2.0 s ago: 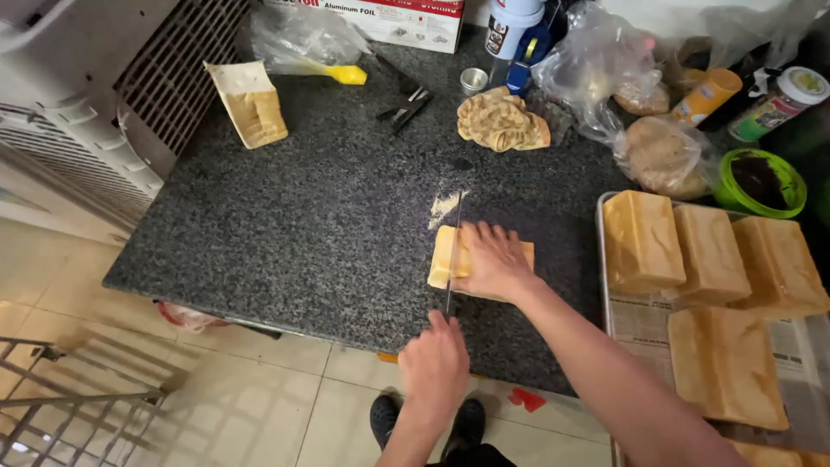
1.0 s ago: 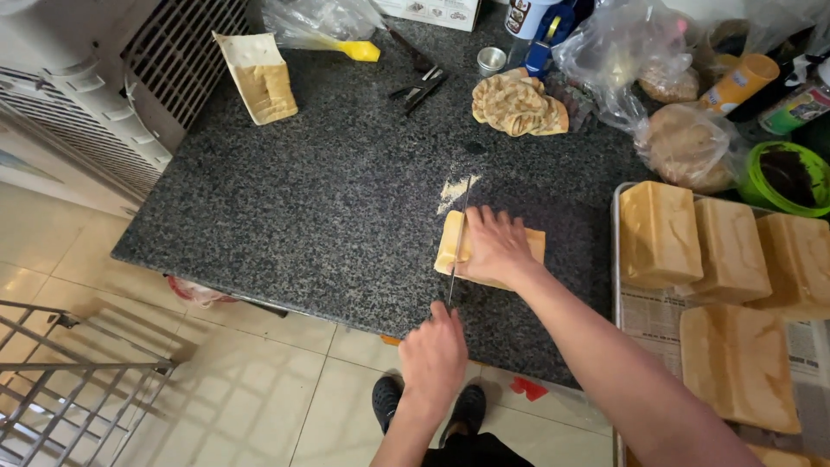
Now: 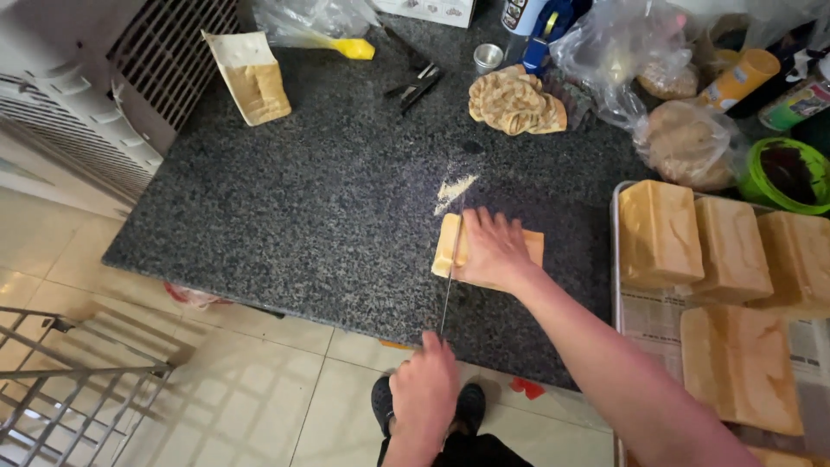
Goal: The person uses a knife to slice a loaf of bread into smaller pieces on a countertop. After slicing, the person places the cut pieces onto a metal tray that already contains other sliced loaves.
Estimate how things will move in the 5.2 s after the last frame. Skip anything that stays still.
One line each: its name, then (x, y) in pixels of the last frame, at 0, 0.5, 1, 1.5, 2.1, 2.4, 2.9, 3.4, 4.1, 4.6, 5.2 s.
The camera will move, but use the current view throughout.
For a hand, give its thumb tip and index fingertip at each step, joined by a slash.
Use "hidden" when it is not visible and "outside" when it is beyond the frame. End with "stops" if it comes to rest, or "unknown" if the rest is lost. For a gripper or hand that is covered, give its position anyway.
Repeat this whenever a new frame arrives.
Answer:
long bread knife: (449, 288) (451, 270) (448, 276) (441, 302) (443, 276) (441, 279) (450, 254) (465, 263) (465, 266) (466, 261) (453, 295)
left hand: (444, 347)/(432, 351) (449, 330)/(438, 335) (450, 334)/(427, 310) (441, 359)/(431, 363) (445, 312)/(437, 314) (442, 325)/(433, 325) (450, 308)/(437, 309) (465, 318)/(455, 329) (462, 325)/(451, 331) (463, 317)/(453, 324) (454, 353)/(441, 351)

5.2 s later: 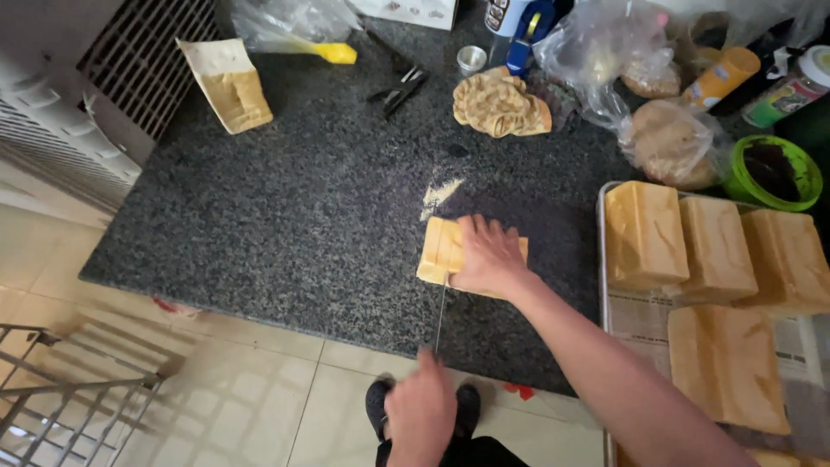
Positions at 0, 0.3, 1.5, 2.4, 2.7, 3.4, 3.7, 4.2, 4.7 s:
long bread knife: (442, 306) (440, 316) (439, 297) (465, 271) (466, 271) (455, 311) (459, 289) (450, 317) (452, 294)
left hand: (445, 365)/(431, 364) (438, 384)/(425, 375) (441, 347)/(432, 348) (460, 328)/(450, 334) (462, 328)/(451, 336) (452, 372)/(439, 370) (455, 356)/(444, 358) (446, 374)/(433, 372) (452, 325)/(444, 328)

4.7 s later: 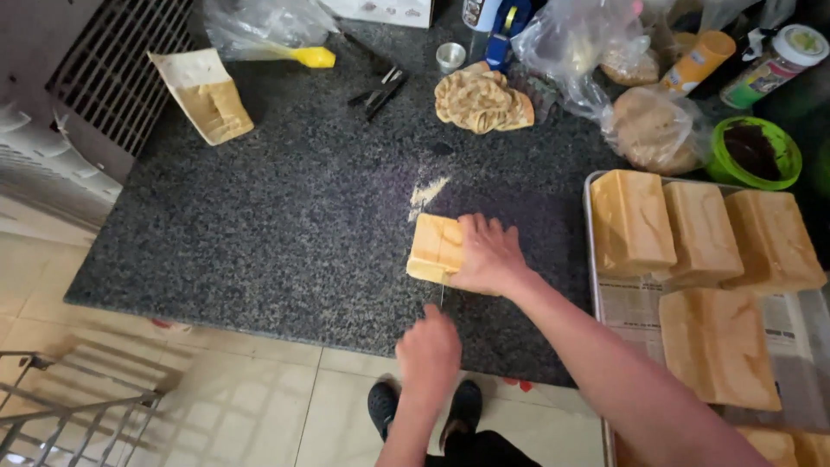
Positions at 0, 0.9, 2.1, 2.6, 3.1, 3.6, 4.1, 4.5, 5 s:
long bread knife: (442, 291) (438, 315) (460, 291) (464, 271) (452, 324) (455, 295) (452, 294) (449, 297) (445, 312)
left hand: (444, 322)/(436, 325) (437, 371)/(423, 370) (459, 353)/(447, 358) (459, 331)/(452, 337) (454, 385)/(439, 384) (452, 354)/(451, 354) (453, 337)/(442, 333) (447, 349)/(433, 328) (440, 372)/(431, 368)
right hand: (443, 282)/(463, 234) (449, 283)/(463, 233) (454, 285)/(476, 236) stops

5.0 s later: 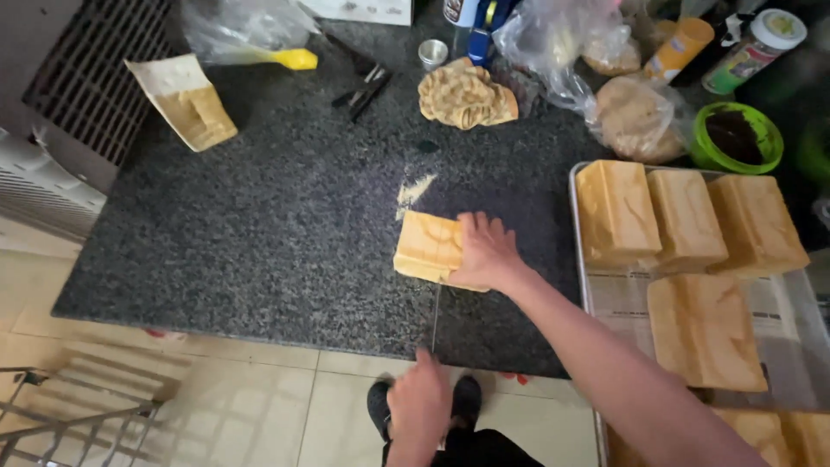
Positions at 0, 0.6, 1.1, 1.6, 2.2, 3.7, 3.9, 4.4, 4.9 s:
long bread knife: (436, 309) (465, 269) (465, 269) (461, 288) (464, 269) (454, 293) (449, 313) (453, 294) (479, 271)
left hand: (433, 369)/(424, 365) (465, 330)/(455, 335) (464, 329)/(455, 335) (461, 355)/(448, 354) (463, 329)/(456, 334) (458, 330)/(448, 331) (447, 373)/(440, 374) (454, 326)/(448, 328) (480, 332)/(469, 336)
right hand: (444, 282)/(461, 225) (448, 287)/(474, 232) (452, 285)/(475, 232) (455, 285)/(475, 236) (458, 285)/(476, 231) (462, 284)/(476, 232) (461, 284)/(472, 231) (460, 287)/(473, 226) (462, 292)/(484, 236)

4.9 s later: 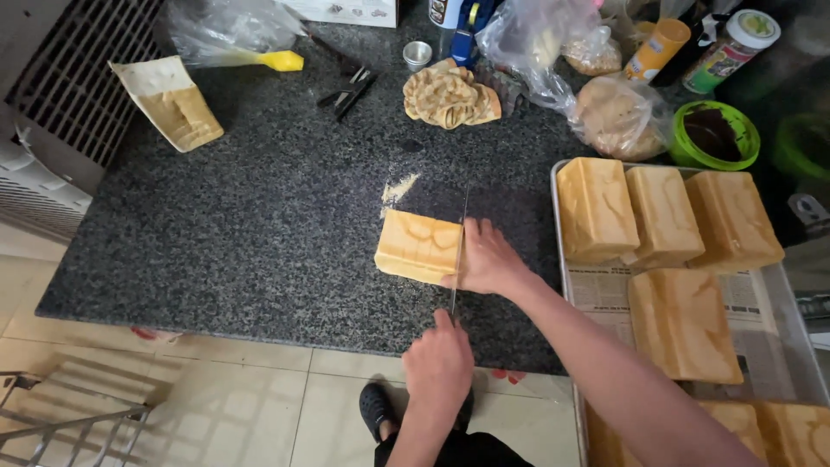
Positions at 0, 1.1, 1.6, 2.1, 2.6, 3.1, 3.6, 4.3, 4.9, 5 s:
long bread knife: (459, 267) (451, 296) (447, 310) (449, 292) (444, 313) (443, 301) (470, 271) (468, 273) (468, 278) (465, 297)
left hand: (459, 327)/(449, 331) (451, 359)/(442, 361) (449, 372)/(439, 378) (451, 329)/(445, 333) (449, 374)/(435, 375) (441, 357)/(435, 350) (473, 330)/(462, 333) (471, 330)/(462, 337) (471, 340)/(459, 347) (469, 367)/(456, 371)
right hand: (442, 288)/(465, 233) (450, 289)/(465, 232) (453, 288)/(464, 229) (452, 287)/(466, 228) (454, 291)/(465, 231) (455, 286)/(465, 233) (482, 224)/(475, 219) stops

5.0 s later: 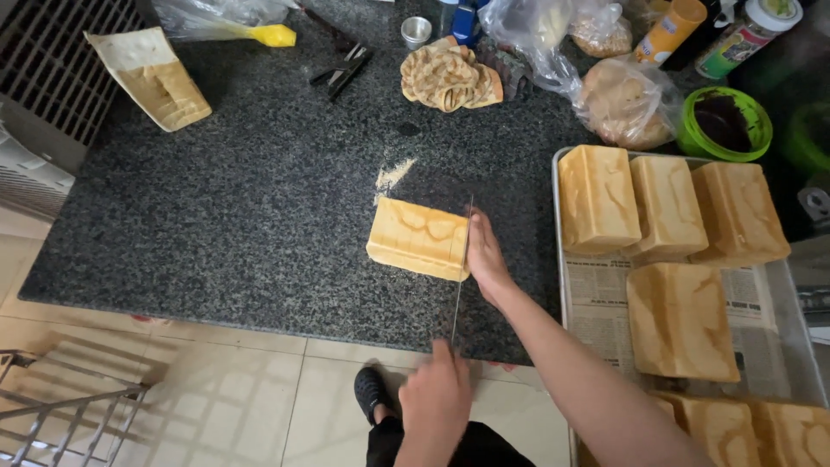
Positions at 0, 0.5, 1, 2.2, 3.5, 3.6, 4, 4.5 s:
long bread knife: (459, 288) (460, 279) (461, 272) (452, 308) (451, 289) (448, 304) (374, 264) (280, 214)
left hand: (461, 359)/(448, 363) (463, 342)/(452, 348) (463, 340)/(454, 339) (455, 371)/(441, 376) (453, 335)/(447, 336) (450, 360)/(439, 366) (392, 314)/(387, 300) (301, 268)/(280, 248)
right hand: (477, 216)/(466, 208) (476, 217)/(462, 215) (476, 218)/(467, 213) (478, 218)/(471, 209) (478, 218)/(465, 214) (477, 218)/(464, 213) (496, 230)/(487, 220) (446, 280)/(477, 240)

